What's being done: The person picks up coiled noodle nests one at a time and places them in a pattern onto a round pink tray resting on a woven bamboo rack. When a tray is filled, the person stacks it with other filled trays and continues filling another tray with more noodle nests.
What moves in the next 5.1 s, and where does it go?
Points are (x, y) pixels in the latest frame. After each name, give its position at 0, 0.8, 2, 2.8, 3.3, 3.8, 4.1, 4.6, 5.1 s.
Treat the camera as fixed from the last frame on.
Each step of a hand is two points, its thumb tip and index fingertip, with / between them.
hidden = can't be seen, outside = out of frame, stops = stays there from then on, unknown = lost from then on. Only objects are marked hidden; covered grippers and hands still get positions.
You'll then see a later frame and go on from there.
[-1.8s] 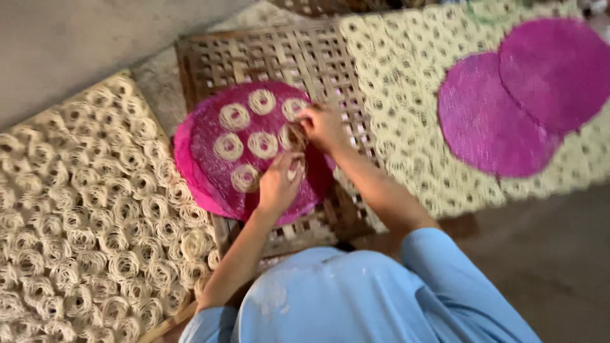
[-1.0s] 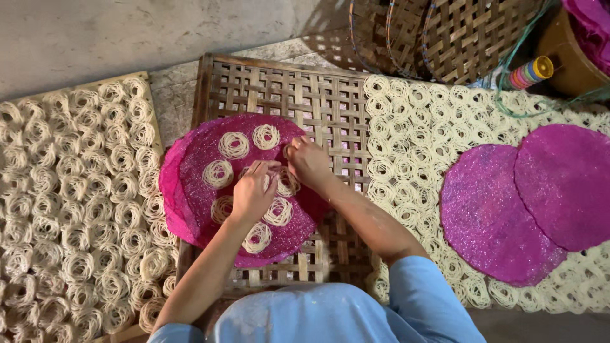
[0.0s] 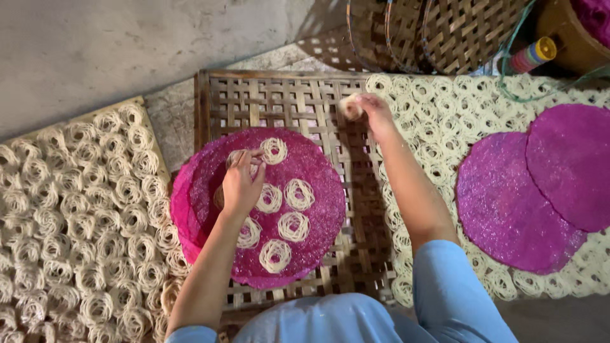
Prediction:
coiled noodle nest: (351, 107) (353, 87) stops
coiled noodle nest: (274, 151) (275, 152) (358, 103) stops
coiled noodle nest: (238, 161) (238, 161) (246, 162) (361, 119) stops
coiled noodle nest: (299, 194) (299, 194) (299, 194) (299, 194) (312, 194) (371, 143) (354, 148) (334, 174) (371, 141)
left hand: (262, 165)/(261, 153) (275, 149)/(267, 137) (250, 158)/(243, 152) (294, 190)/(290, 181) (320, 193)/(315, 186) (270, 189)/(263, 172) (299, 181)/(293, 163) (324, 168)/(328, 160) (273, 183)/(266, 166)
right hand: (354, 100)/(354, 95) (340, 100)/(344, 92) (333, 119)/(334, 107) (365, 115)/(366, 103) (343, 172)/(340, 182) (374, 136)/(369, 128) (353, 151)/(346, 136) (343, 171)/(336, 175) (365, 133)/(366, 134)

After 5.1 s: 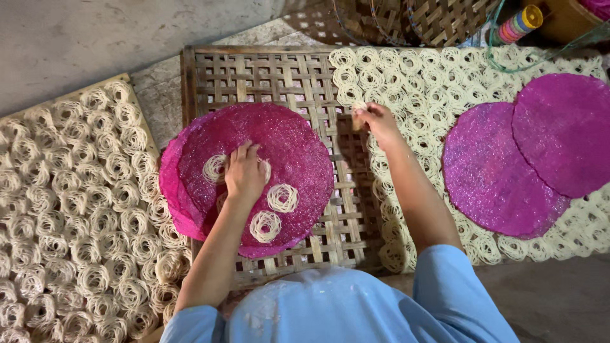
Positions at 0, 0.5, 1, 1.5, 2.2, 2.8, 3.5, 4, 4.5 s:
coiled noodle nest: (259, 171) (259, 171) (260, 171) (339, 156) (356, 136) (355, 146) stops
coiled noodle nest: (282, 198) (282, 198) (282, 198) (282, 198) (284, 196) (351, 178) (356, 157) stops
left hand: (263, 161)/(256, 144) (250, 164)/(243, 157) (255, 170)/(252, 166) (304, 195)/(299, 181) (281, 190)/(277, 181) (328, 229)/(330, 215) (283, 226)/(282, 214) (267, 227)/(264, 205) (246, 236)/(243, 219)
right hand: (355, 109)/(355, 111) (360, 113)/(363, 106) (309, 177)/(304, 172) (347, 144)/(341, 146) (364, 136)/(372, 120) (359, 168)/(347, 173) (363, 155)/(365, 140) (355, 196)/(357, 190) (364, 164)/(364, 161)

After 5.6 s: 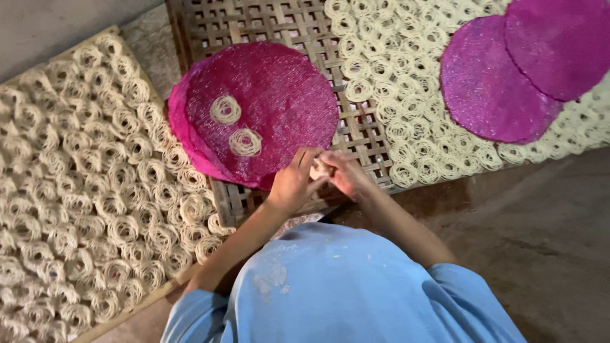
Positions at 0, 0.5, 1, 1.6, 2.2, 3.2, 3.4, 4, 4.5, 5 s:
coiled noodle nest: (320, 169) (363, 110) (366, 114) (370, 121) stops
coiled noodle nest: (245, 143) (245, 143) (248, 142) (327, 149) (373, 133) (380, 139) hidden hidden hidden hidden
coiled noodle nest: (225, 110) (225, 110) (225, 110) (225, 110) (225, 110) (225, 110) (228, 110) (344, 150) (381, 156) (380, 156)
left hand: (325, 178)/(316, 154) (242, 152)/(226, 135) (237, 139)/(232, 135) (304, 169)/(308, 153) (221, 115)/(213, 100) (224, 105)/(216, 98) (229, 106)/(225, 101) (317, 185)/(318, 162) (302, 178)/(305, 162) (267, 169)/(262, 151)
right hand: (324, 152)/(317, 152) (359, 101)/(363, 89) (339, 128)/(340, 118) (333, 144)/(328, 140) (381, 125)/(382, 113) (382, 138)/(385, 133) (354, 140)/(355, 136) (355, 150)/(354, 143) (386, 154)/(392, 147) (348, 131)/(354, 121)

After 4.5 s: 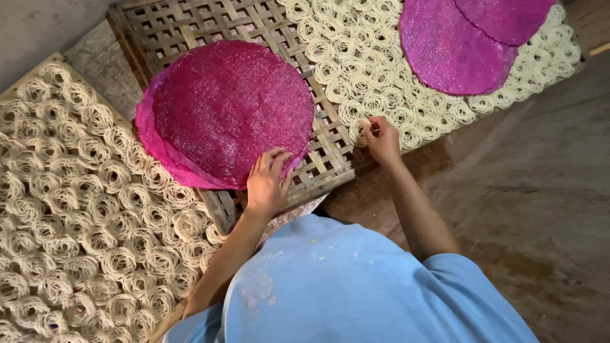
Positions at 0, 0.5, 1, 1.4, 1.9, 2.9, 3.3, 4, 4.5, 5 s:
round magenta mesh tray: (234, 110) (235, 110) (229, 113) (243, 61) (459, 6) (441, 40) stops
coiled noodle nest: hidden hidden hidden hidden (269, 101) (316, 112) (324, 121) (360, 155) (349, 135) hidden
left hand: (290, 171)/(290, 154) (254, 169)/(244, 153) (229, 182)/(215, 168) (221, 170)/(210, 162) (257, 113)/(247, 100) (325, 129)/(319, 95) (322, 139)/(312, 114) (293, 153)/(286, 135) (249, 168)/(238, 151) (221, 174)/(209, 163)
right hand: (365, 130)/(370, 122) (324, 115)/(328, 105) (279, 92)/(280, 91) (308, 19)/(312, 27) (510, 40)/(519, 41) (320, 96)/(313, 105) (322, 113)/(318, 112) (367, 149)/(363, 146) (340, 137)/(343, 125) (270, 91)/(268, 84)

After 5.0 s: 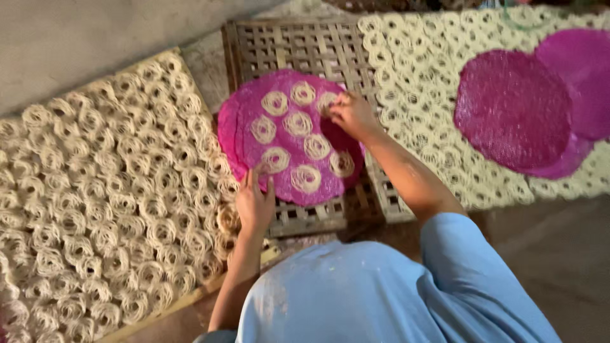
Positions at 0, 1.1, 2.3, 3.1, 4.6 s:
coiled noodle nest: (329, 104) (347, 32) (350, 27) stops
coiled noodle nest: (302, 93) (302, 93) (331, 90) (352, 45) (354, 46)
coiled noodle nest: (274, 103) (274, 103) (274, 103) (275, 111) (355, 64)
left hand: (269, 181)/(261, 168) (269, 160)/(266, 145) (335, 105)/(323, 82) (270, 116)/(262, 108) (294, 131)/(292, 124)
right hand: (332, 120)/(333, 113) (350, 27)/(350, 19) (336, 87)/(334, 94) (352, 51)/(357, 30) (336, 128)/(328, 125)

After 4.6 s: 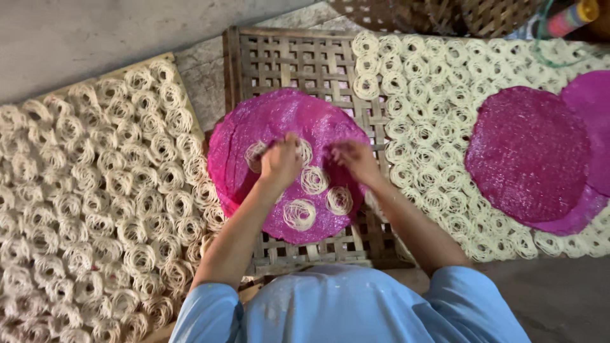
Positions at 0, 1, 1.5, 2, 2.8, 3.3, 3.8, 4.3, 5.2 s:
coiled noodle nest: (299, 152) (330, 156) (371, 136) (366, 110) (375, 107) stops
coiled noodle nest: (314, 180) (314, 180) (331, 177) (349, 175) (349, 175) (349, 175) (349, 175) (351, 177) (329, 192)
left hand: (294, 150)/(292, 141) (275, 175)/(268, 162) (274, 175)/(268, 163) (296, 173)/(293, 160) (295, 179)/(293, 167) (293, 179)/(291, 167) (305, 185)/(303, 172) (341, 183)/(339, 165) (332, 191)/(335, 172)
right hand: (338, 151)/(330, 146) (338, 155)/(340, 146) (382, 124)/(382, 123) (377, 105)/(374, 95) (380, 102)/(376, 84) (375, 78)/(377, 76) (359, 114)/(359, 104) (357, 176)/(359, 165) (352, 186)/(348, 177)

